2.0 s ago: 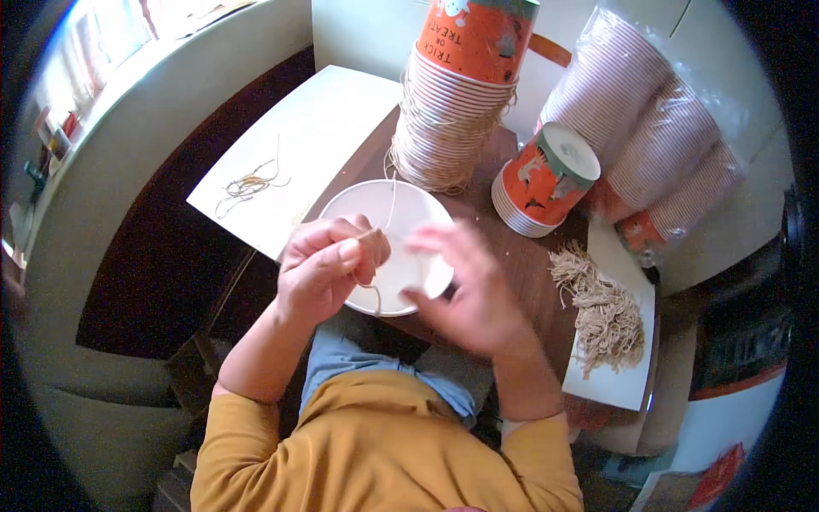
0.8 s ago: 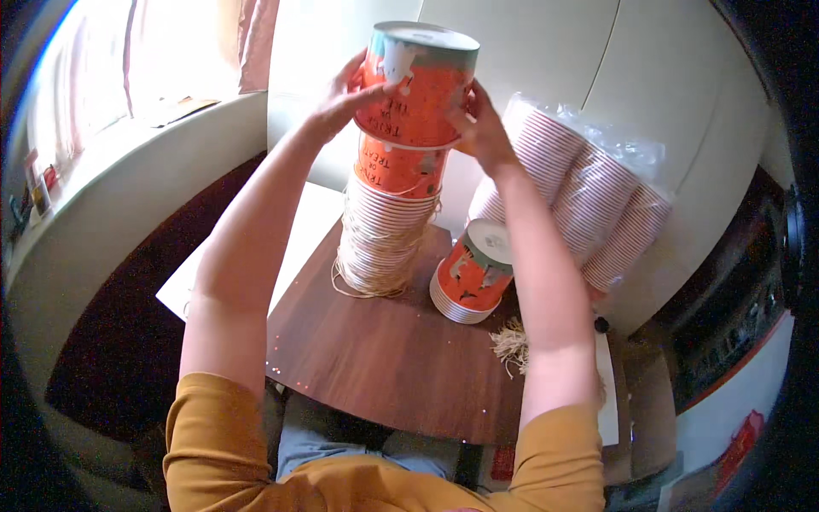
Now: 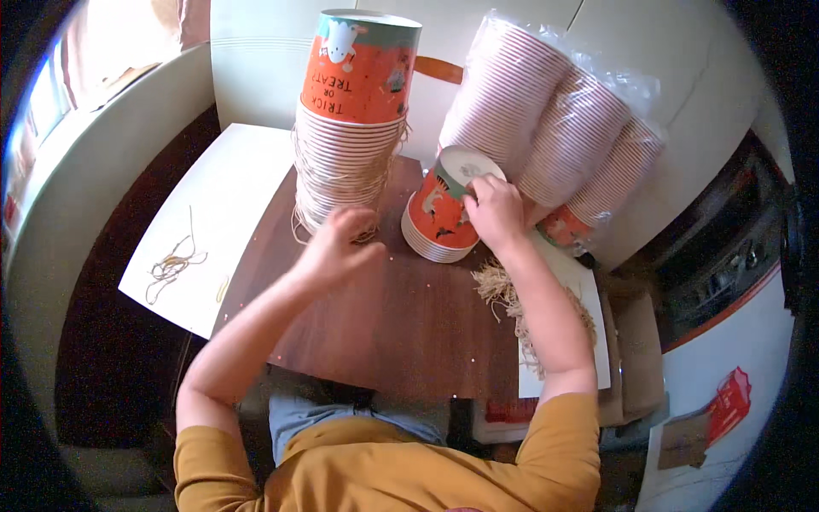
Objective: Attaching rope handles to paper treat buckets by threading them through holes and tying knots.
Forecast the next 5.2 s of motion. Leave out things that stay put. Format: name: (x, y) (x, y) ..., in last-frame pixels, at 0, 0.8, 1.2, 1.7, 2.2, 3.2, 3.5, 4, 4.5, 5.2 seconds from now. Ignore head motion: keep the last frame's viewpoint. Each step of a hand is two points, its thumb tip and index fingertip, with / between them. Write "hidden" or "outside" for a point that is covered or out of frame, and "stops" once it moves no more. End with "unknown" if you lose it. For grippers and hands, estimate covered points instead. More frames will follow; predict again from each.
orange paper treat bucket: (452, 198) (462, 155) (505, 137) (599, 129) (383, 285) (362, 289) (362, 289) (362, 289) (362, 289) (395, 308)
orange paper treat bucket: hidden (445, 212) (464, 194) (446, 172) (447, 201) stops
tan rope piece: hidden hidden hidden hidden hidden (411, 363) (391, 381) (375, 376) (348, 287) (366, 278)
left hand: (379, 247)/(364, 206) (438, 250)/(398, 198) (458, 209)/(430, 180) (410, 211)/(389, 202) (347, 339)/(350, 332) (391, 382)/(395, 368) (376, 388)/(376, 381) (364, 383)/(362, 374) (318, 297)/(328, 278) (332, 277)/(339, 270)
right hand: (463, 199)/(470, 184) (489, 142)/(495, 136) (556, 117)/(561, 110) (664, 206)/(665, 192) (459, 334)/(457, 327) (411, 369)/(397, 366) (396, 396)/(400, 374) (390, 379)/(380, 366) (355, 288)/(354, 290) (367, 277)/(369, 283)

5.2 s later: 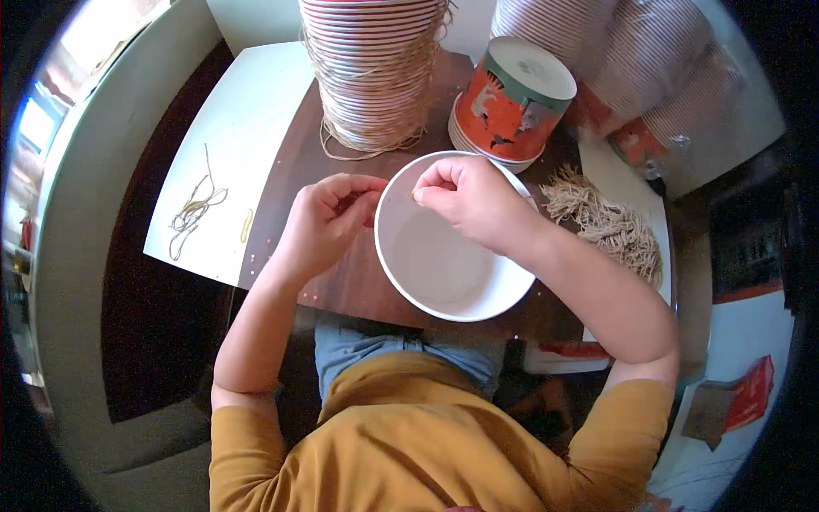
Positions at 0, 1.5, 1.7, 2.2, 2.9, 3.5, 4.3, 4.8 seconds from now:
orange paper treat bucket: (454, 238) (465, 241) (466, 236) (440, 245) (401, 211) (391, 220) (325, 202) (309, 206)
tan rope piece: (417, 196) (397, 214) (397, 217) (376, 267) (401, 276) (392, 296) (352, 283) (351, 276)
left hand: (374, 197)/(383, 188) (378, 220)/(385, 212) (382, 230)/(383, 221) (339, 257)/(345, 264) (396, 301)/(399, 287) (384, 312)/(385, 306) (341, 275)/(336, 271) (342, 282)/(337, 272)
right hand: (418, 195)/(421, 202) (399, 210)/(406, 220) (403, 219)/(408, 225) (424, 350)/(452, 290) (404, 352)/(407, 340) (409, 308)/(411, 299) (367, 277)/(351, 271) (366, 265)/(350, 259)

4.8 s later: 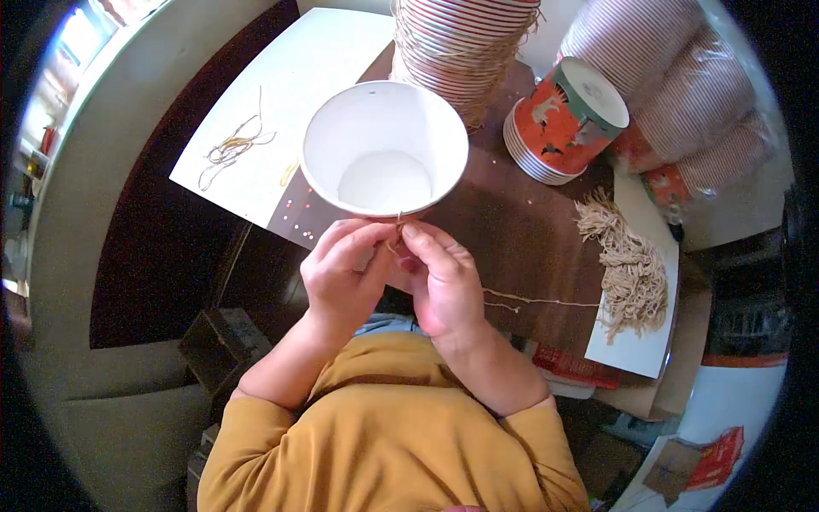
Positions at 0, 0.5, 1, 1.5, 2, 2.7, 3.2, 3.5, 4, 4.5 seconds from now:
orange paper treat bucket: (384, 152) (396, 150) (402, 151) (406, 149) (408, 147) (409, 153) (407, 172) (407, 187) (424, 187) (467, 204)
tan rope piece: (397, 236) (399, 229) (398, 230) (407, 229) (407, 230) (402, 244) (396, 275) (404, 308) (426, 300) (472, 230)
tan rope piece: (544, 302) (544, 302) (544, 302) (544, 302) (544, 302) (544, 302) (544, 302) (544, 302) (479, 331) (349, 320)
left hand: (386, 240)/(385, 228) (390, 245)/(390, 230) (391, 240)/(387, 232) (394, 251)/(386, 231) (397, 249)/(394, 239) (390, 276)/(382, 272) (398, 312)/(394, 317) (396, 375)/(386, 371) (401, 345)/(396, 347) (327, 262)/(329, 275)
right hand: (414, 228)/(398, 220) (407, 236)/(395, 227) (412, 227)/(396, 224) (418, 223)/(404, 222) (431, 219)/(418, 228) (410, 273)/(403, 245) (397, 292)/(395, 271) (400, 279)/(399, 266) (465, 284)/(470, 212) (609, 220)/(586, 232)

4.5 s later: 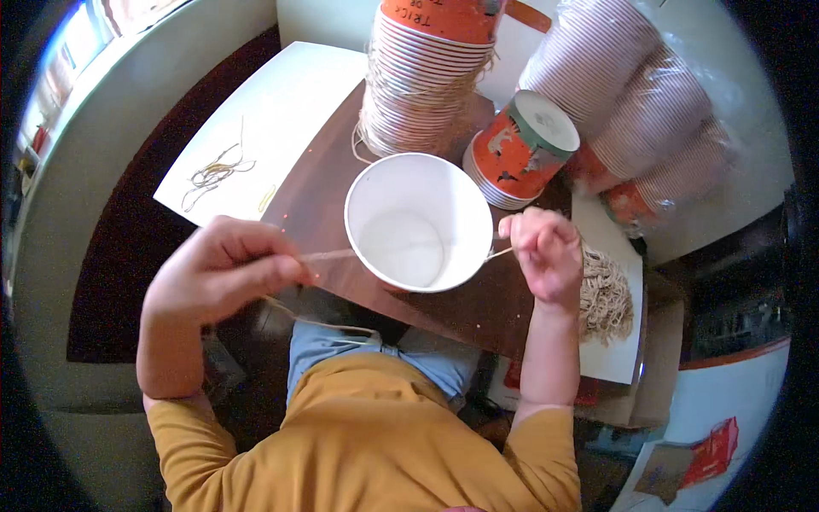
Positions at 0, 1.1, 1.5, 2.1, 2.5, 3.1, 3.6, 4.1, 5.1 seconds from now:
orange paper treat bucket: (417, 224) (455, 238) (447, 235) (432, 242) (434, 242) (444, 238) (464, 242) (457, 235) (445, 242)
tan rope piece: (422, 246) (488, 234) (476, 240) (432, 244) (483, 248) (470, 281) (406, 329) (473, 238) (395, 238)
tan rope piece: (320, 323) hidden hidden hidden hidden (260, 226) (594, 167) hidden hidden
left hand: (301, 272)/(303, 285) (458, 274)/(464, 232) (462, 264)/(458, 247) (397, 247)/(391, 244) (292, 315)/(293, 308) (245, 150)/(252, 152) (637, 93)/(644, 73) (430, 122)/(439, 107) (366, 245)/(374, 225)
right hand: (547, 232)/(528, 245) (492, 189)/(482, 209) (491, 177)/(476, 198) (436, 250)/(431, 244) (486, 248)/(482, 253) (476, 281)/(473, 278) (425, 332)/(422, 324) (489, 244)/(482, 244) (405, 241)/(404, 247)

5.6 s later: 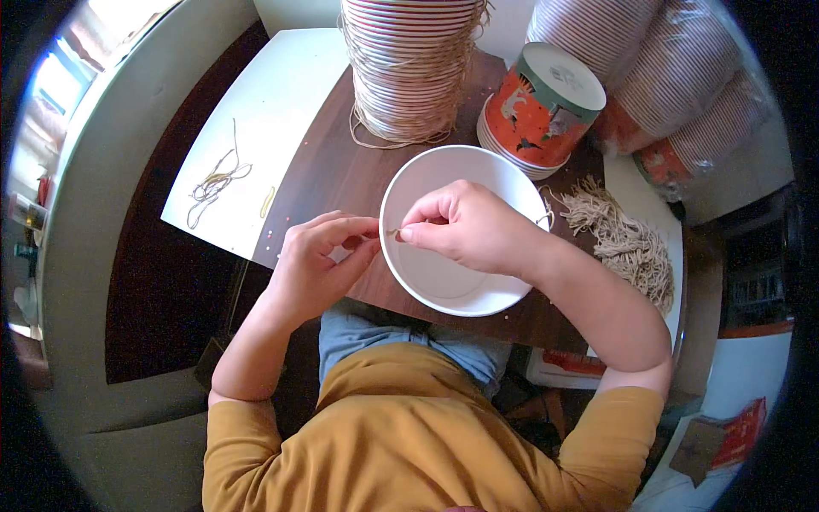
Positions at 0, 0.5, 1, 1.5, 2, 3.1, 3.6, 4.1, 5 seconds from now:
orange paper treat bucket: (463, 232) (465, 231) (465, 231) (463, 233) (444, 197) (432, 215) (430, 218) (414, 223) (332, 198)
tan rope piece: (395, 233) (394, 231) (392, 236) (406, 234) (401, 261) (398, 281) (390, 281) (390, 299) (342, 273)
left hand: (373, 244)/(380, 224) (374, 244)/(383, 225) (376, 243)/(381, 227) (351, 239)/(353, 241) (376, 258)/(389, 257) (390, 297)/(394, 293) (388, 301)/(388, 294) (372, 310)/(374, 306) (349, 286)/(340, 284)
right hand: (404, 236)/(404, 240) (404, 231)/(402, 240) (401, 235)/(401, 245) (419, 248)/(425, 236) (449, 269)/(454, 273) (420, 297)/(413, 275) (418, 309)/(414, 299) (408, 316)/(406, 309) (365, 286)/(346, 272)

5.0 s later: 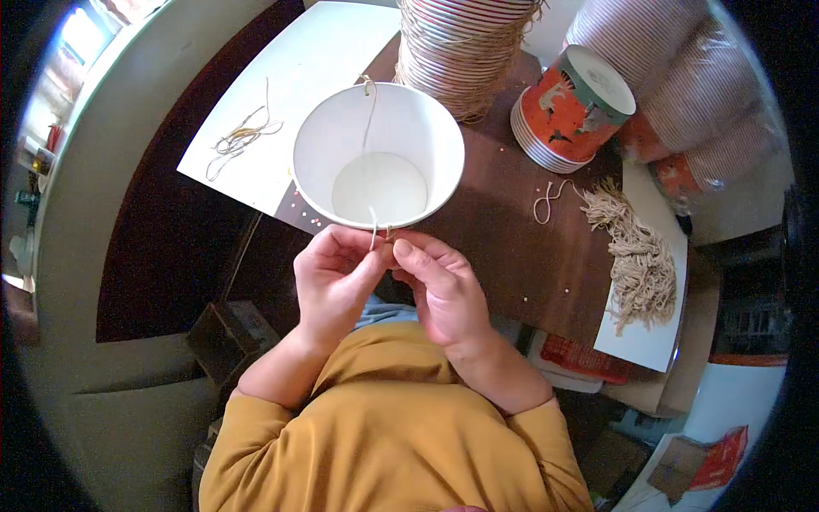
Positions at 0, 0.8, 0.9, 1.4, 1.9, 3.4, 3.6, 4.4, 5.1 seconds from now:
orange paper treat bucket: (379, 156) (372, 159) (376, 160) (383, 152) (405, 155) (374, 177) (391, 145) outside outside
tan rope piece: (379, 233) (389, 242) (381, 242) (380, 235) (389, 235) (384, 191) (413, 181) hidden hidden
left hand: (385, 247)/(375, 244) (383, 250)/(380, 249) (374, 249)/(369, 246) (375, 256)/(374, 251) (381, 254)/(373, 249) (342, 265)/(356, 257) (257, 279)/(250, 176) outside (463, 136)/(459, 111)
right hand: (402, 248)/(382, 232) (417, 231)/(395, 232) (420, 232)/(399, 231) (430, 229)/(409, 231) (393, 256)/(399, 246) (438, 129)/(450, 97) (454, 92)/(462, 80) outside (602, 108)/(609, 99)

